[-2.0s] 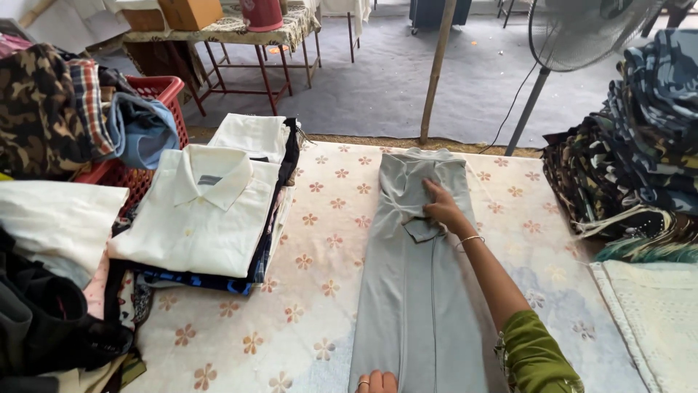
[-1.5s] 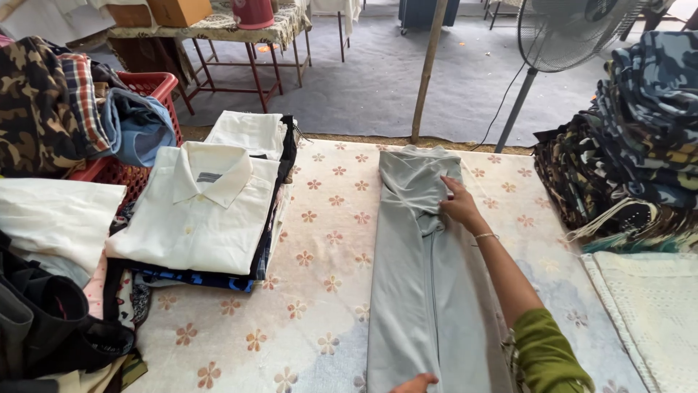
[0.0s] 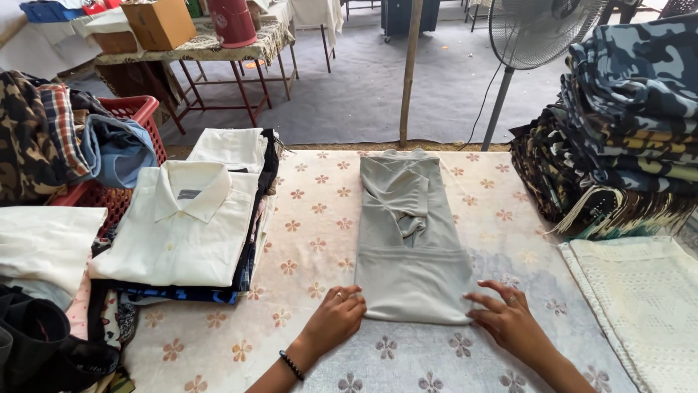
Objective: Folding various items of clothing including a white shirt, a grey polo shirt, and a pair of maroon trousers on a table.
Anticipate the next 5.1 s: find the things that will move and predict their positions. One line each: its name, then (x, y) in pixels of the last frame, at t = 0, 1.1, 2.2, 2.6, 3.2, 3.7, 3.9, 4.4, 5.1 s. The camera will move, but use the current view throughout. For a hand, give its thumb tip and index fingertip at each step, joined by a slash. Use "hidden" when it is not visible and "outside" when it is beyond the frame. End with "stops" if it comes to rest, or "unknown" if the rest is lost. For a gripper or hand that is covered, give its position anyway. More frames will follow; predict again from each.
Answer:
grey polo shirt: (411, 240) (414, 256) (405, 250) (399, 258) (408, 290) (404, 288) (401, 285) (401, 288) (404, 291)
left hand: (359, 317)/(361, 308) (358, 234)/(360, 232) (412, 241)/(395, 218) (371, 308)/(351, 297) (354, 258)/(343, 260) (348, 242)/(342, 249) (361, 265)/(339, 267) (345, 263)/(345, 271) (359, 276)/(344, 276)
right hand: (476, 325)/(467, 312) (435, 243)/(439, 220) (429, 304)/(426, 289) (473, 305)/(473, 286) (456, 262)/(459, 256) (444, 236)/(450, 236) (441, 245)/(457, 257) (444, 257)/(453, 265) (443, 240)/(455, 253)

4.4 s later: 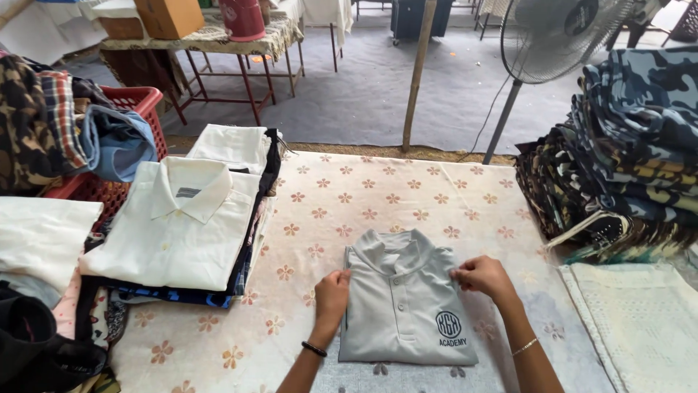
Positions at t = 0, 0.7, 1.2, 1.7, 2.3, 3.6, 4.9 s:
grey polo shirt: (404, 300) (407, 304) (410, 313) (407, 316) (404, 319) (403, 316) (410, 325)
left hand: (348, 270)/(348, 279) (362, 285)/(347, 285) (364, 291)/(349, 302) (384, 240)/(373, 236) (367, 278)/(361, 264) (361, 271)/(363, 261) (358, 274)/(357, 276)
right hand: (449, 271)/(458, 280) (450, 254)/(461, 268) (447, 309)/(468, 310) (442, 279)/(465, 297) (424, 268)/(428, 254) (439, 272)/(436, 265) (461, 279)/(464, 283)

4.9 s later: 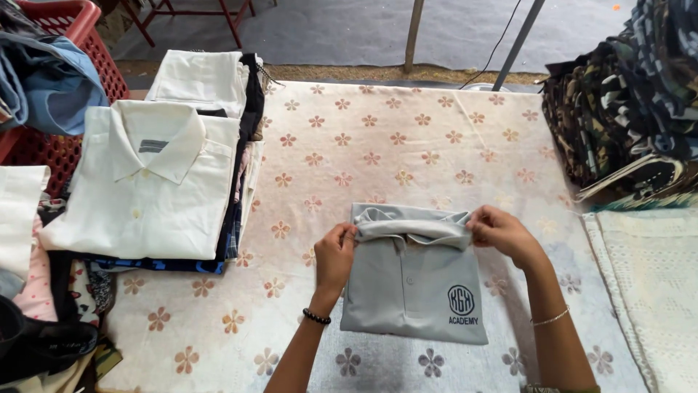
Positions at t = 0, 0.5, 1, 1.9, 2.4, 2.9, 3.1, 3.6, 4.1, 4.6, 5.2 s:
grey polo shirt: (412, 275) (415, 277) (416, 276) (418, 271) (398, 272) (407, 269) (414, 261) (424, 255) (427, 258) stops
left hand: (355, 226)/(355, 227) (373, 228)/(366, 232) (358, 226)/(361, 222) (350, 209)/(355, 194) (374, 215)/(359, 210) (354, 190)/(358, 192) (362, 199)/(361, 192) (378, 216)/(368, 211) (387, 218)/(375, 207) (428, 193)/(422, 188) (454, 184)/(462, 184)
right hand: (469, 226)/(471, 230) (448, 228)/(463, 229) (466, 228)/(461, 212) (472, 226)/(469, 222) (390, 246)/(397, 227) (409, 240)/(409, 234) (464, 189)/(458, 181) (466, 208)/(462, 189) (481, 189)/(474, 176) (433, 185)/(451, 183) (472, 206)/(467, 199)

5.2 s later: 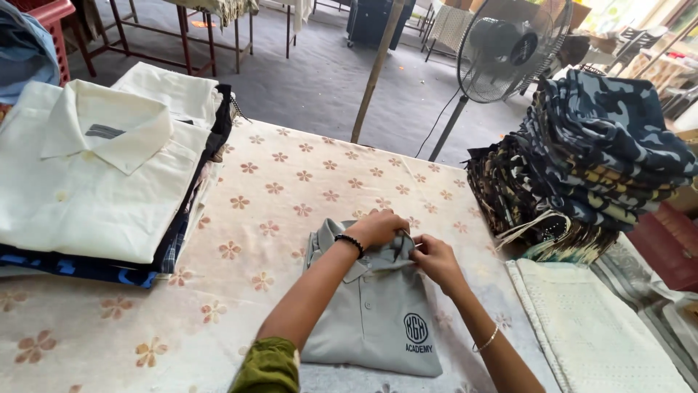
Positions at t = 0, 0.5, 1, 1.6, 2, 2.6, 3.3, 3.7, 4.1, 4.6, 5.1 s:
left hand: (397, 233)/(403, 234) (410, 226)/(410, 231) (411, 228)/(415, 233) (415, 220)/(412, 222) (347, 241)/(342, 225) (322, 225)/(322, 222) (315, 234)/(305, 240) (324, 248)/(315, 249) (316, 243)/(310, 239) (316, 260)/(295, 245) (335, 290)/(320, 283)
right hand: (412, 253)/(407, 247) (425, 258)/(427, 240) (422, 274)/(414, 250) (394, 283)/(382, 277) (393, 236)/(407, 228) (407, 228)/(407, 228) (430, 242)/(432, 248) (404, 254)/(415, 259) (410, 252)/(406, 253) (405, 263)/(424, 271) (402, 286)/(402, 289)

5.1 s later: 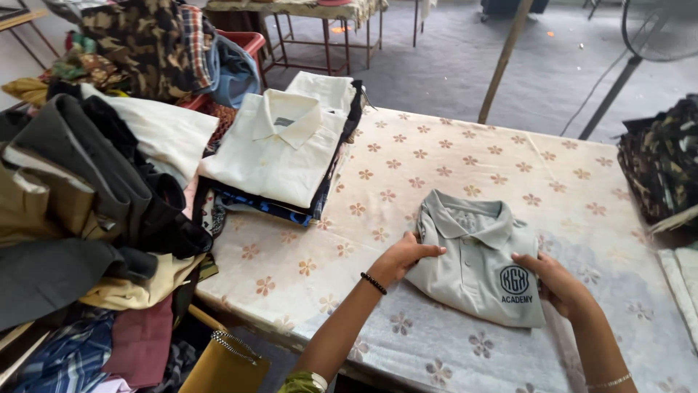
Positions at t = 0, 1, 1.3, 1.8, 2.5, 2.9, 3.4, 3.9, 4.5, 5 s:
grey polo shirt: (474, 260) (272, 131) (249, 140) stops
maroon trousers: (142, 344) (142, 344) (142, 344) (142, 344) (118, 364) (98, 358) (124, 351) (470, 140) (479, 252) (461, 210)
left hand: (444, 248)/(429, 242) (211, 112)/(204, 114) (267, 183)/(280, 169) (312, 287)/(325, 272) (43, 354)/(52, 320) (29, 349)/(35, 318) (21, 351)/(26, 322) (39, 345)/(44, 323) (420, 263)/(434, 227) (396, 167)/(404, 156)
right hand: (514, 255)/(513, 260) (313, 152)/(316, 135) (334, 162)/(336, 147) (266, 227)/(251, 222) (84, 351)/(95, 329) (84, 340)/(98, 333) (161, 341)/(180, 329) (421, 220)/(419, 220) (466, 266)/(463, 256) (493, 193)/(504, 179)

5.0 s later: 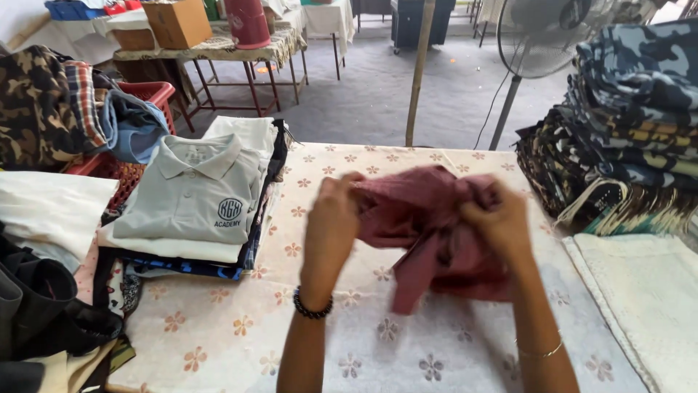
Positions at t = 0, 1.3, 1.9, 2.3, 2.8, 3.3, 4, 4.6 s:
maroon trousers: (431, 229) (475, 232) (537, 205) (513, 257) (512, 261) (509, 230) (516, 258) (428, 253)
left hand: (361, 199)/(367, 186) (488, 307)/(468, 260) (379, 204)/(376, 183) (296, 227)/(305, 210) (451, 330)/(446, 297) (338, 222)/(342, 212) (356, 273)/(361, 273) (413, 277)/(412, 263)
right hand: (458, 207)/(465, 192) (507, 194)/(512, 185) (650, 218)/(644, 193) (684, 219)/(655, 211) (586, 184)/(597, 184) (643, 183)/(647, 186) outside (499, 208)/(499, 192)

